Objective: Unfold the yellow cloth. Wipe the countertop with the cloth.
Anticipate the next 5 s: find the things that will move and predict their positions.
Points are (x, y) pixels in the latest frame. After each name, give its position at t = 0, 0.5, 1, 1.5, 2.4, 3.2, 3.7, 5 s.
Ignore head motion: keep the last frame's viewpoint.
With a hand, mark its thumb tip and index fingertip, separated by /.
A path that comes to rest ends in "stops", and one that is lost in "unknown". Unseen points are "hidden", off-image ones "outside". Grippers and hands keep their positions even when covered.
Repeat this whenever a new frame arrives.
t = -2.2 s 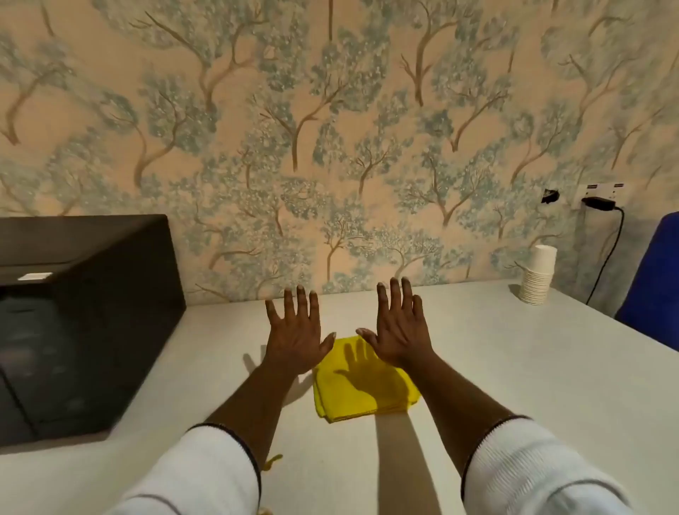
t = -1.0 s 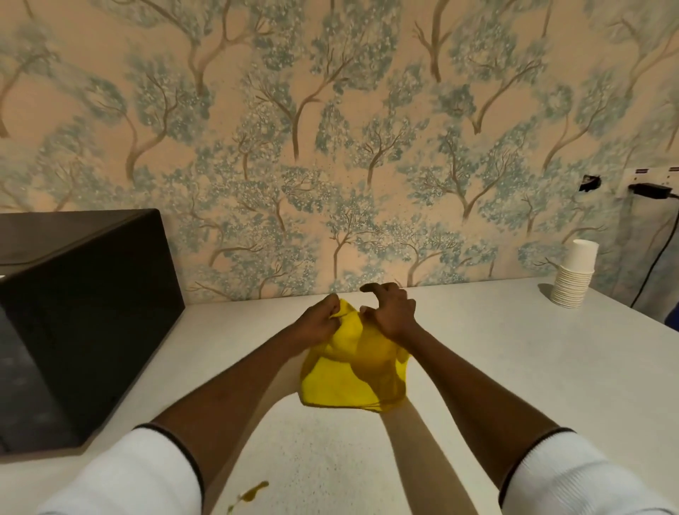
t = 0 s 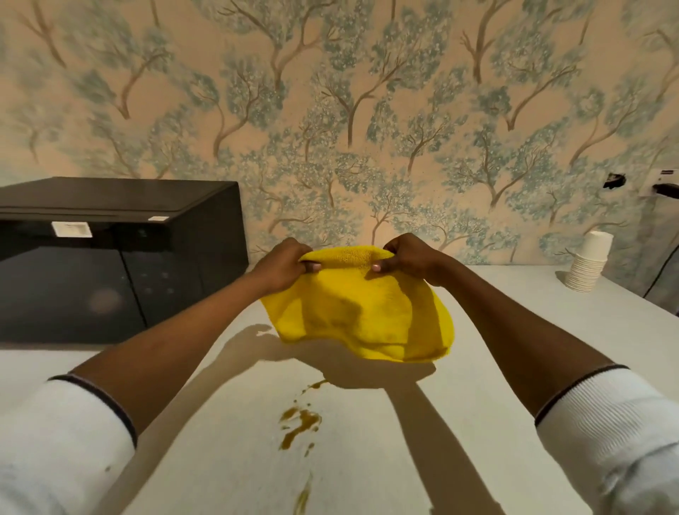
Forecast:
yellow cloth: (359, 306) (304, 391) outside outside (323, 419) (256, 420) (266, 483) (266, 420)
left hand: (320, 267)/(309, 274) (237, 340)/(233, 331) (215, 473)/(220, 433) (271, 498)/(269, 452) (304, 411)/(303, 376) (245, 416)/(239, 380) (253, 477)/(249, 423) (257, 417)/(250, 380)
right hand: (369, 269)/(394, 269) (336, 336)/(369, 338) (369, 469)/(384, 431) (280, 495)/(311, 464) (308, 400)/(335, 369) (245, 411)/(273, 373) (250, 476)/(285, 422) (256, 412)/(285, 374)

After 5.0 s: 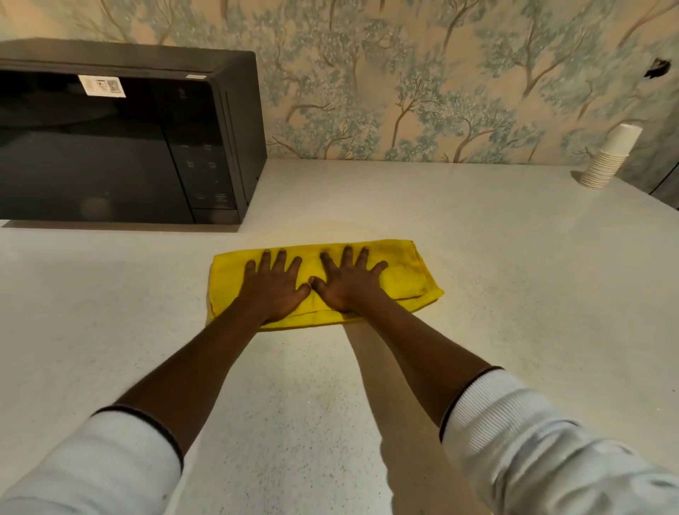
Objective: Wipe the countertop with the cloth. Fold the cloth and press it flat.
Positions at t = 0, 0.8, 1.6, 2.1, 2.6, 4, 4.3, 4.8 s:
yellow cloth: (319, 282) (369, 300) (328, 276) (348, 345) (371, 339) (380, 337) (363, 332) (377, 271)
left hand: (310, 281)/(297, 254) (357, 297)/(341, 266) (319, 276)/(304, 250) (336, 342)/(317, 304) (367, 340)/(338, 302) (356, 296)/(343, 289) (354, 258)/(349, 263) (340, 185)/(336, 176)
right hand: (310, 276)/(328, 249) (355, 290)/(375, 262) (319, 273)/(335, 245) (336, 338)/(350, 301) (363, 337)/(373, 298) (395, 358)/(430, 334) (405, 322)/(437, 306) (458, 238)/(449, 218)

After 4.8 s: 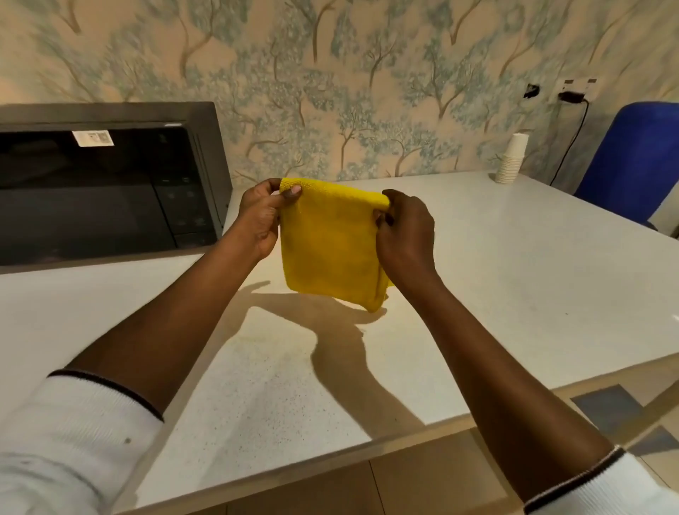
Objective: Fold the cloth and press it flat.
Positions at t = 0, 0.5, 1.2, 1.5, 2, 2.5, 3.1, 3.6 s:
yellow cloth: (334, 242) (341, 236) (366, 243) (376, 221) (382, 218) (379, 219) (380, 215) (391, 208)
left hand: (300, 191)/(297, 185) (310, 206)/(299, 166) (343, 217)/(331, 200) (346, 201)/(336, 193) (357, 201)/(347, 198) (359, 205)/(342, 196) (377, 223)/(364, 212) (336, 172)/(324, 136)
right hand: (386, 214)/(379, 202) (388, 187)/(389, 196) (390, 217)/(392, 205) (395, 198)/(393, 191) (390, 197)/(396, 201) (383, 203)/(395, 197) (381, 218)/(387, 207) (351, 181)/(370, 145)

